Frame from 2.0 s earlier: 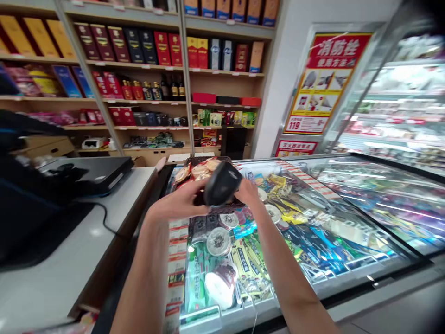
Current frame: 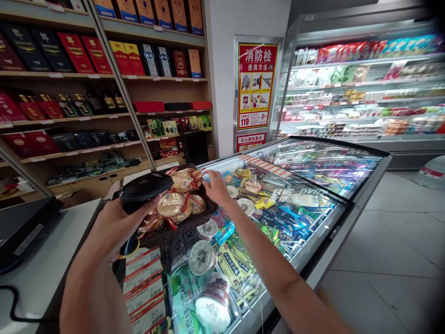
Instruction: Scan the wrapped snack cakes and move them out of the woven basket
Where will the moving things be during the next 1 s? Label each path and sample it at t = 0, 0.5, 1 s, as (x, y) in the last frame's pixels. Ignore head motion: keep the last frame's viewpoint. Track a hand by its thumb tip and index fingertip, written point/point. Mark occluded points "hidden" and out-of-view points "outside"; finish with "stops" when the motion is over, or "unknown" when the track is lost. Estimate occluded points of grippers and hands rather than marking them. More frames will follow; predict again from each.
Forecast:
wrapped round snack cake: (184, 180) (185, 181) (204, 184)
right hand: (207, 181)/(206, 174) (192, 187)/(195, 191) (209, 178)/(214, 176)

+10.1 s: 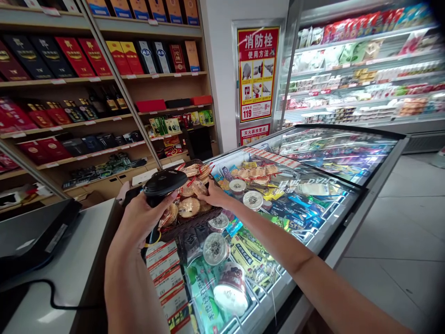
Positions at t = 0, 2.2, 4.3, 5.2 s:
black handheld barcode scanner: (164, 184) (150, 190) (172, 183) (183, 182)
wrapped round snack cake: hidden (205, 202) (205, 202) (214, 178)
left hand: (181, 194)/(167, 209) (161, 199)/(148, 215) (185, 194)/(171, 209) (196, 192)/(187, 198)
right hand: (197, 198)/(204, 181) (223, 168)/(223, 163) (239, 173)/(241, 169) (217, 179)/(219, 177)

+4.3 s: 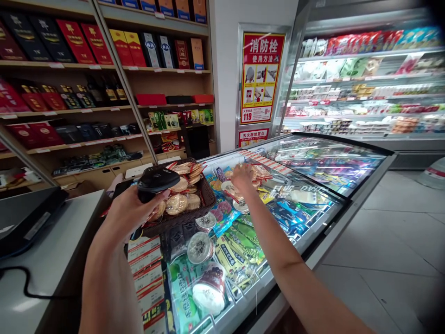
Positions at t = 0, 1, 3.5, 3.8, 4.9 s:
black handheld barcode scanner: (158, 181) (171, 181) (73, 212) (121, 191) (181, 184)
wrapped round snack cake: (193, 201) (202, 179) hidden hidden hidden
left hand: (170, 193)/(155, 206) (182, 192)/(174, 196) (92, 216)/(87, 222) (136, 200)/(129, 206) (190, 195)/(180, 198)
right hand: (230, 175)/(232, 171) (207, 180)/(209, 178) (106, 192)/(120, 178) (181, 183)/(178, 175) unknown

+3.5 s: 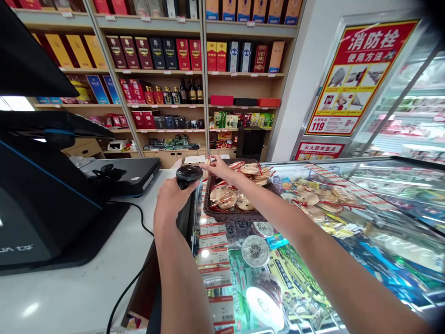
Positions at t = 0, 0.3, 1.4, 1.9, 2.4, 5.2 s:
black handheld barcode scanner: (188, 174) (223, 168) (273, 177) (209, 168) (200, 170) (255, 164)
wrapped round snack cake: hidden hidden hidden (229, 191) (226, 191) (303, 175)
left hand: (200, 182)/(192, 185) (235, 179)/(222, 183) (284, 190)/(266, 190) (222, 178)/(208, 185) (214, 179)/(202, 186) (270, 177)/(253, 179)
right hand: (201, 166)/(207, 158) (261, 176)/(257, 168) unknown

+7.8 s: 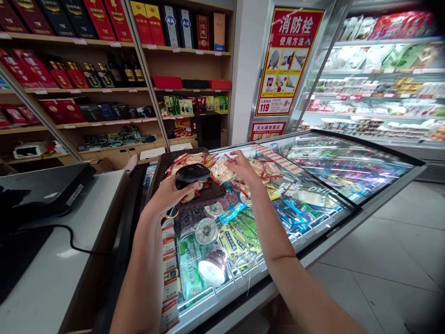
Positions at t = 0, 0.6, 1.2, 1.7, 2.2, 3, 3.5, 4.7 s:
black handheld barcode scanner: (192, 175) (169, 173) (138, 177) (147, 176) (195, 176) (162, 181) (141, 184) (157, 180)
wrapped round snack cake: (222, 171) (237, 189) stops
wrapped round snack cake: (184, 193) (184, 193) (179, 195) (190, 185) (225, 171) (253, 192) (270, 205) (270, 205)
wrapped round snack cake: hidden hidden hidden (183, 195) (183, 195) (183, 195) (185, 195) (191, 190)
left hand: (199, 184)/(193, 183) (180, 184)/(169, 188) (152, 182)/(145, 194) (160, 182)/(150, 192) (203, 183)/(195, 180) unknown
right hand: (225, 163)/(229, 156) (239, 173)/(238, 169) (176, 192)/(174, 188) (201, 179)/(199, 172) (237, 173)/(233, 170) unknown

